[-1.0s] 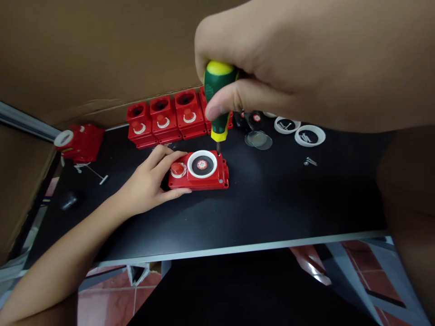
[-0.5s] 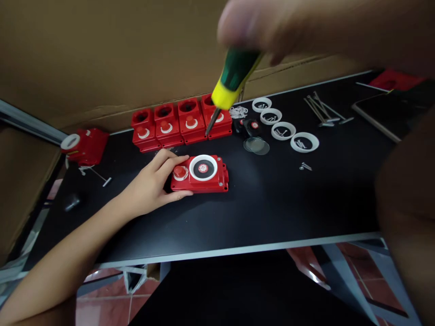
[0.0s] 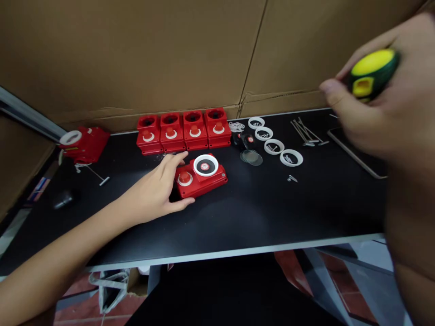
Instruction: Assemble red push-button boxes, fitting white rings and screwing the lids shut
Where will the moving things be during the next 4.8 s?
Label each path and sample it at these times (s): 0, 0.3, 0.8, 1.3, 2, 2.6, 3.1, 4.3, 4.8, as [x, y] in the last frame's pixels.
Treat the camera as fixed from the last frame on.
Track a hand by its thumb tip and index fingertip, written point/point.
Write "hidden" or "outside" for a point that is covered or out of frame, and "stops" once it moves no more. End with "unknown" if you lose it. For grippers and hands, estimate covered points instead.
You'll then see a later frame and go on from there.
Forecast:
red push-button box with white rings: [201, 177] [202, 189] [209, 199] [209, 195] [207, 190] [208, 190] [212, 192] stops
green and yellow screwdriver: hidden [327, 108] [307, 120] [314, 159] [296, 161] [279, 162] [257, 170] [250, 186] [285, 109]
small silver screw: hidden hidden hidden hidden hidden hidden [237, 174] hidden [226, 177]
left hand: [190, 197]/[189, 154] [181, 197]/[191, 159] [183, 202]/[204, 203] [194, 201]/[204, 178] [198, 205]/[201, 179] [198, 207]/[217, 200] [203, 210]/[221, 203] stops

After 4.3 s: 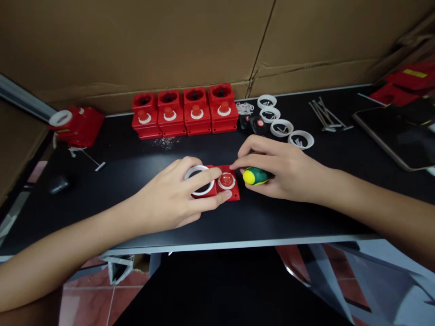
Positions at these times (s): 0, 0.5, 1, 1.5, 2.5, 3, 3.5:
green and yellow screwdriver: [257, 177] [332, 57] [263, 103] [272, 96] [260, 112] [253, 126] [275, 110]

